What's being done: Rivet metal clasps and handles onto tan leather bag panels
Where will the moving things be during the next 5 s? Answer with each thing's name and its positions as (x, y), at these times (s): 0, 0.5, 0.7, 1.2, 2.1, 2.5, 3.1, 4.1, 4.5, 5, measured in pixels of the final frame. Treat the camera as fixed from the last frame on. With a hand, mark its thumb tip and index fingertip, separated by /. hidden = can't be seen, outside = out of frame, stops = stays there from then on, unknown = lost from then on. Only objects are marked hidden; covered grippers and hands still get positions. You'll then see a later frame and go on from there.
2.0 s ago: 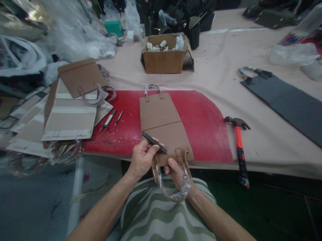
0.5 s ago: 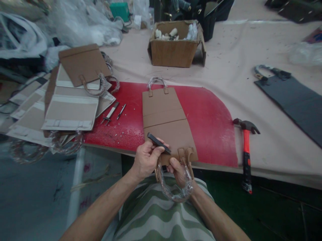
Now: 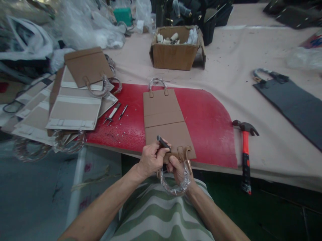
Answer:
tan leather bag panel with wrapped handles: (166, 125) (164, 119) stops
claw hammer with red and black handle: (246, 151) (246, 151) (246, 151) (257, 153) (220, 146) (245, 149) (241, 149) stops
flat dark steel punch: (164, 143) (165, 141) (167, 142) (168, 141) (169, 141) (169, 141) (129, 117) (130, 123) stops
thin round hole punch: (123, 112) (123, 112) (123, 112) (123, 112) (123, 112) (123, 112) (123, 112) (123, 112) (123, 107) (161, 131)
left hand: (166, 148)/(168, 144) (167, 144)/(169, 142) (168, 146)/(170, 144) (168, 145)/(171, 143) (168, 145)/(171, 143) (168, 145)/(170, 143) (135, 120)/(135, 122) (123, 111)/(121, 112) (127, 109)/(125, 112) (164, 132)/(162, 132)

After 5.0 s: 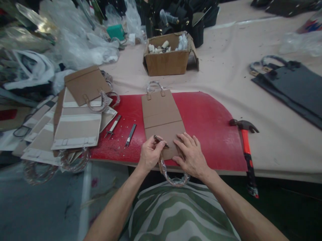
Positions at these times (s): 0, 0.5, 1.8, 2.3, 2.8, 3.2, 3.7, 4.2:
claw hammer with red and black handle: (247, 151) (247, 151) hidden (232, 152) (197, 168) (211, 166) (264, 146) (262, 150)
thin round hole punch: (161, 141) (165, 145) (171, 150) (165, 148) (164, 149) (168, 150) (168, 149) (140, 130)
left hand: (164, 142)/(163, 142) (165, 147)/(168, 147) (169, 151)/(172, 150) (169, 150)/(172, 148) (168, 150)/(173, 148) (167, 150)/(172, 150) (170, 151)/(171, 151) (141, 128)/(141, 130)

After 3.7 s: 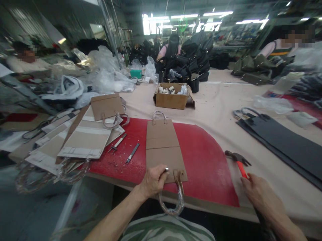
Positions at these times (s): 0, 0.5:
thin round hole punch: (166, 170) (143, 149)
left hand: (166, 173)/(168, 174) (145, 148)/(144, 150)
right hand: (240, 173)/(241, 178) (175, 189)/(179, 169)

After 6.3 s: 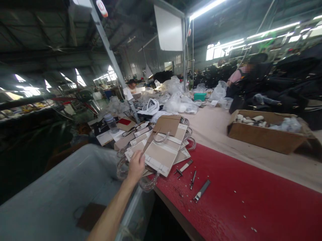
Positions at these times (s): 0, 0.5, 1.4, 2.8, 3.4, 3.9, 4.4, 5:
tan leather bag panel with gold clasp: (164, 127) (171, 120) (263, 206) hidden hidden (293, 223) (257, 221) (242, 213)
flat dark steel punch: (202, 191) (202, 191) (202, 191) hidden hidden (207, 201) stops
leather strap with gold clasp: hidden hidden (269, 171) hidden hidden outside outside outside
left hand: (142, 157)/(143, 152) (174, 127)/(171, 129) outside (201, 197)/(200, 189) unknown

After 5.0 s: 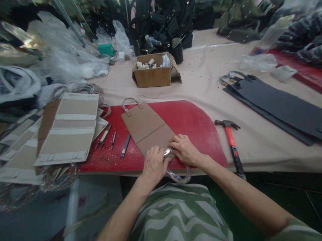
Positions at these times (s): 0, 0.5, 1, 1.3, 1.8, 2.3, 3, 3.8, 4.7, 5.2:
tan leather bag panel with gold clasp: (150, 134) (153, 133) (151, 133) (150, 134) (149, 133) (149, 132) (149, 134) (149, 134) (156, 127) (160, 127)
leather strap with gold clasp: (168, 152) (168, 151) (166, 154) (166, 157) (165, 155) (164, 154) (163, 153) (163, 152) (167, 148) (171, 141)
left hand: (166, 157)/(164, 155) (161, 155)/(160, 155) (156, 162)/(158, 158) (157, 164)/(161, 159) (159, 163)/(160, 156) (159, 162)/(160, 158) (156, 163)/(158, 156) (155, 160)/(156, 159) (158, 156)/(159, 154) (172, 149)/(171, 145)
right hand: (172, 149)/(169, 148) (170, 148)/(170, 147) (178, 143)/(175, 144) (176, 145)/(172, 146) (171, 148)/(168, 148) (170, 149)/(169, 150) (173, 146)/(171, 145) (173, 144)/(174, 143) (177, 140)/(179, 138) (175, 140)/(176, 140)

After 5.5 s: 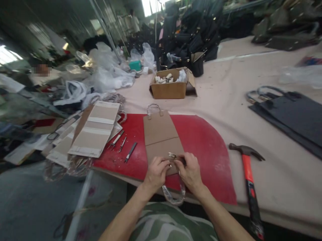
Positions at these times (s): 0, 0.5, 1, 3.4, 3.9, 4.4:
tan leather bag panel with gold clasp: (163, 141) (163, 142) (158, 142) (133, 140) (133, 140) (136, 143)
leather strap with gold clasp: (172, 159) (171, 162) (173, 162) hidden (155, 155) (155, 155)
small tan leather strap: hidden hidden hidden (78, 152) (86, 152) (85, 164)
left hand: (168, 165)/(171, 164) (165, 164)/(168, 163) (158, 167)/(161, 163) (93, 152)/(96, 150) (98, 151)/(100, 150) (88, 165)/(83, 165)
right hand: (178, 158)/(179, 159) (182, 157)/(182, 154) (187, 153)/(185, 154) unknown

